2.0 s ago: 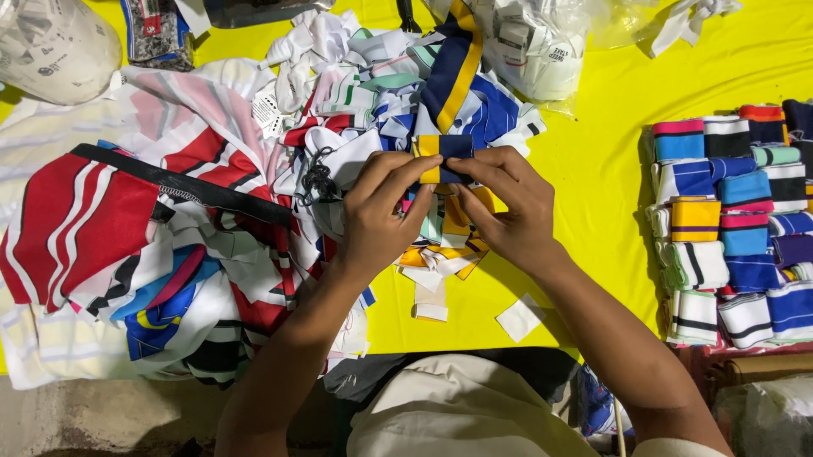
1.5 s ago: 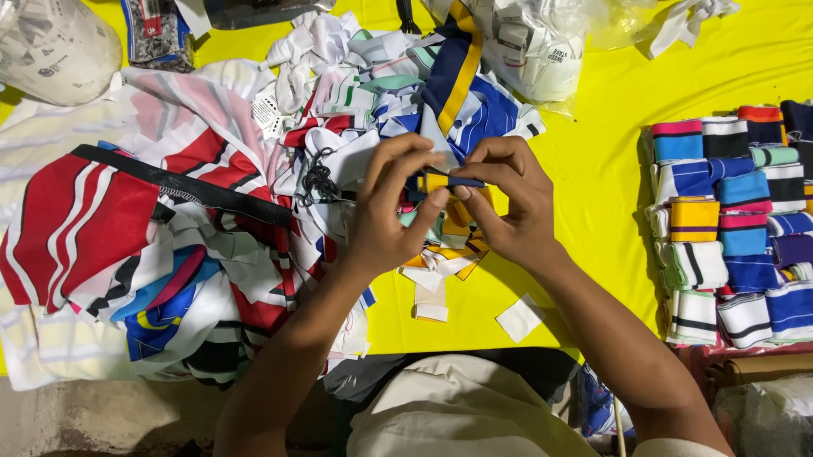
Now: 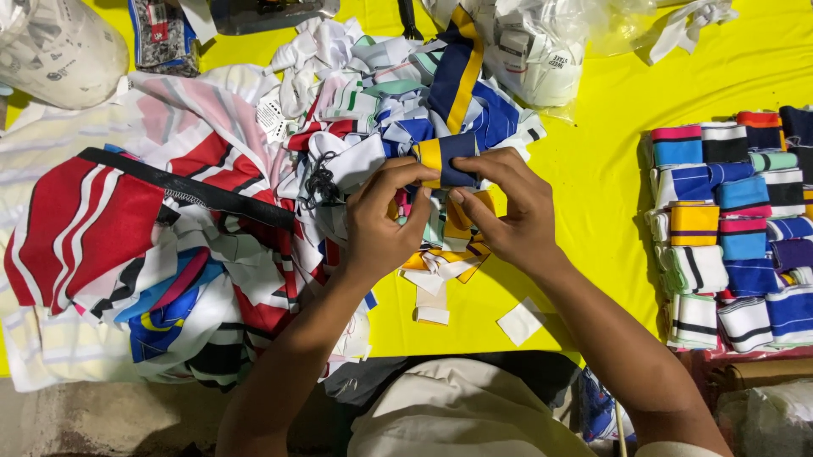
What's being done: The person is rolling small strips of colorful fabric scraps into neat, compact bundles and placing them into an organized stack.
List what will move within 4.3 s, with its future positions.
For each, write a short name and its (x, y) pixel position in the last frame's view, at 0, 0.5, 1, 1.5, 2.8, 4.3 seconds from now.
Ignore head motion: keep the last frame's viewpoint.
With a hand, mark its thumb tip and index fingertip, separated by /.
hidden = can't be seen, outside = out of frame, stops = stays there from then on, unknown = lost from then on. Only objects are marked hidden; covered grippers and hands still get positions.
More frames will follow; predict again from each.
navy and yellow fabric strip: (447, 160) (452, 183) (456, 177) (433, 173) (428, 187) (450, 160)
left hand: (428, 187)/(436, 170) (442, 188)/(445, 171) (440, 189)/(449, 165) (435, 180)/(436, 171) (426, 180)/(424, 183) (433, 181)/(437, 162)
right hand: (459, 193)/(459, 161) (464, 184)/(461, 171) (477, 176)/(465, 156) (447, 195)/(440, 154) (429, 217)/(446, 155) (463, 182)/(460, 157)

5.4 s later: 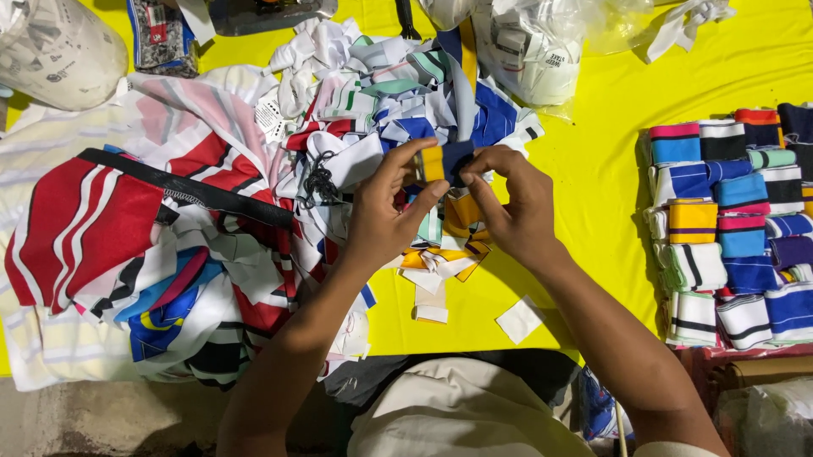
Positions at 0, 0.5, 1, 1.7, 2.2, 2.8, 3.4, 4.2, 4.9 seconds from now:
navy and yellow fabric strip: (447, 164) (450, 158) (448, 163) (446, 172) (453, 180) (446, 191) (455, 190) (448, 171) (443, 169)
left hand: (437, 186)/(428, 145) (442, 187)/(447, 157) (433, 189)/(442, 170) (432, 182)/(442, 164) (431, 192)/(440, 181) (428, 210)/(417, 182) (369, 146)/(380, 141) (435, 197)/(430, 169) (435, 184)/(439, 168)
right hand: (473, 178)/(475, 164) (462, 181)/(458, 158) (461, 190)/(457, 168) (465, 183)/(458, 168) (470, 176)/(461, 159) (461, 204)/(464, 167) (478, 201)/(479, 154) (468, 177)/(468, 151) (457, 184)/(451, 159)

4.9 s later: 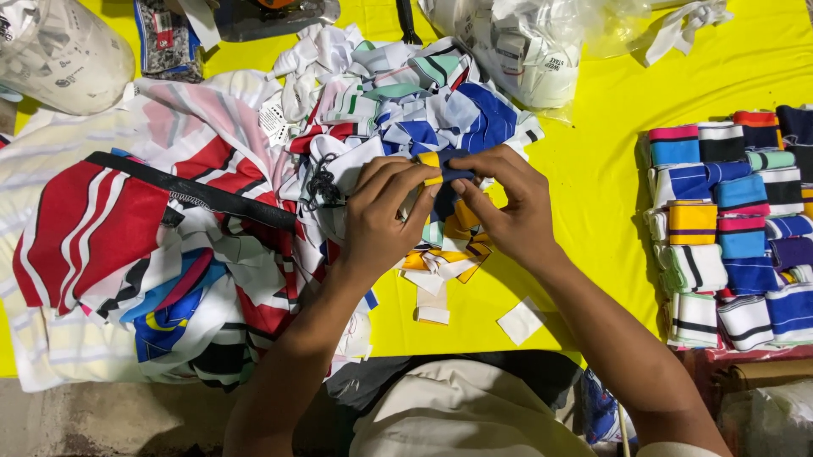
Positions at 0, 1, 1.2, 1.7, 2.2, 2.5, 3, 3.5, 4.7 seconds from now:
navy and yellow fabric strip: (445, 170) (438, 168) (437, 165) (447, 186) (449, 179) (440, 175) (442, 169) (445, 177) (447, 181)

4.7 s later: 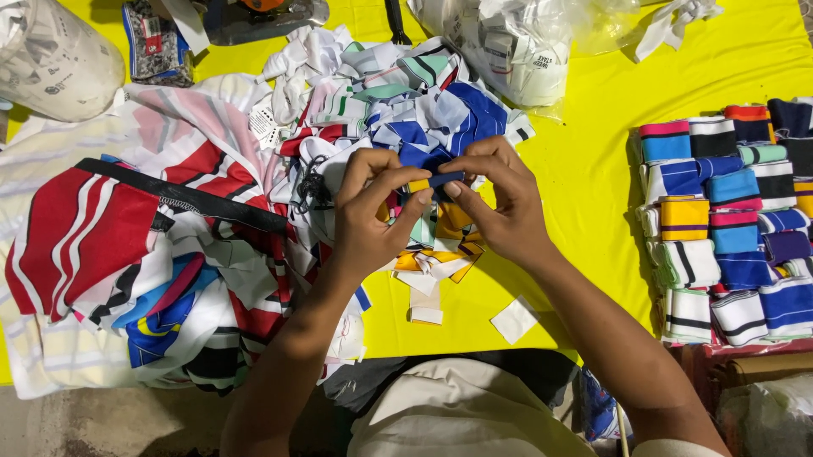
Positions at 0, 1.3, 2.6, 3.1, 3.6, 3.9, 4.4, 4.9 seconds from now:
navy and yellow fabric strip: (434, 182) (433, 179) (433, 188) (437, 178) (443, 165) (483, 191) (615, 256) (729, 319)
left hand: (426, 189)/(426, 173) (423, 190)/(428, 170) (422, 184)/(427, 171) (429, 189)/(434, 166) (431, 194)/(436, 190) (455, 198)/(430, 187) (594, 263)/(602, 209) (719, 315)/(742, 289)
right hand: (450, 184)/(442, 165) (450, 184)/(441, 165) (446, 187)/(439, 172) (453, 185)/(440, 163) (459, 179)/(459, 161) (483, 207)/(484, 178) (607, 271)/(624, 223) (717, 330)/(744, 327)

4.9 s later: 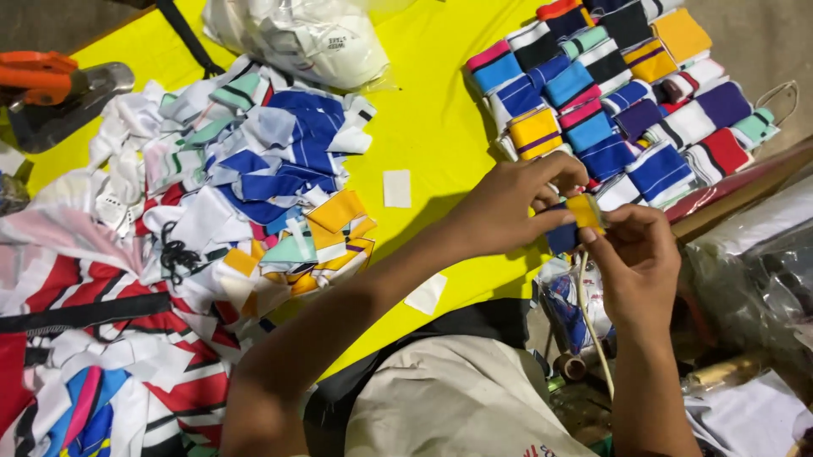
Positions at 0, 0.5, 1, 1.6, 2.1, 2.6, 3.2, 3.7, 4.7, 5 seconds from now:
navy and yellow fabric strip: (574, 222) (577, 213) (577, 207) (552, 224) stops
yellow and cream fabric strip: (337, 212) (337, 212) (337, 212) (325, 222) (292, 152) (261, 176) (281, 180) (300, 150) (288, 199) (237, 193)
left hand: (572, 219)/(578, 188) (573, 205)/(585, 195) (546, 213)/(551, 204) (289, 189)/(295, 180) (243, 220)/(259, 215) (193, 205)/(222, 177) (200, 213)/(194, 193) (291, 244)/(301, 216) (272, 239)/(267, 233) (202, 206)/(205, 217)
right hand: (585, 231)/(606, 218) (587, 216)/(585, 211) (574, 217)/(572, 213) (329, 219)/(318, 203) (289, 141)/(278, 153) (263, 213)/(257, 227) (275, 203)/(238, 184) (273, 173)/(251, 130) (286, 196)/(273, 189) (275, 249)/(238, 233)

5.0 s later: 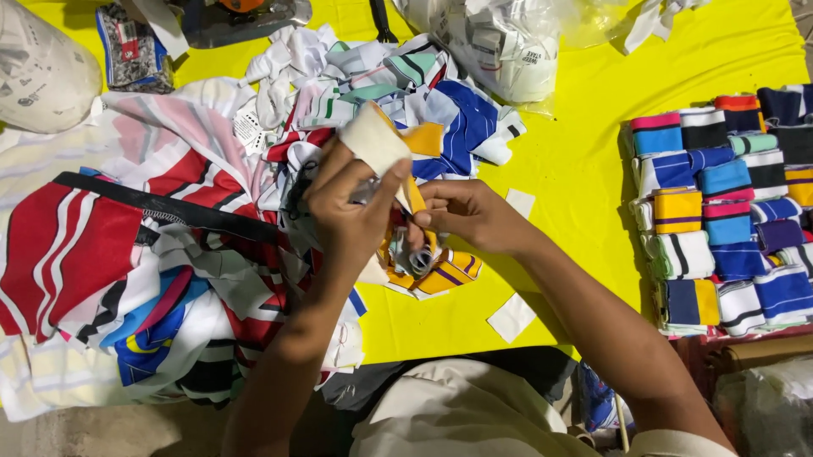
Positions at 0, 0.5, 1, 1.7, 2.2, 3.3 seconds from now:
yellow and cream fabric strip: (386, 155) (401, 172) (392, 159) (394, 165) (399, 174) (404, 181)
black fabric strip with white stripes: (422, 255) (458, 275) stops
left hand: (404, 159)/(396, 169) (384, 151)/(378, 154) (374, 154)/(364, 119) (368, 145)/(347, 108) (368, 147)/(356, 154) (431, 211)/(415, 235)
right hand: (422, 221)/(395, 194) (458, 192)/(415, 204) (427, 199)/(418, 194) (445, 217)/(412, 211) (436, 212)/(415, 166) (459, 171)/(437, 138)

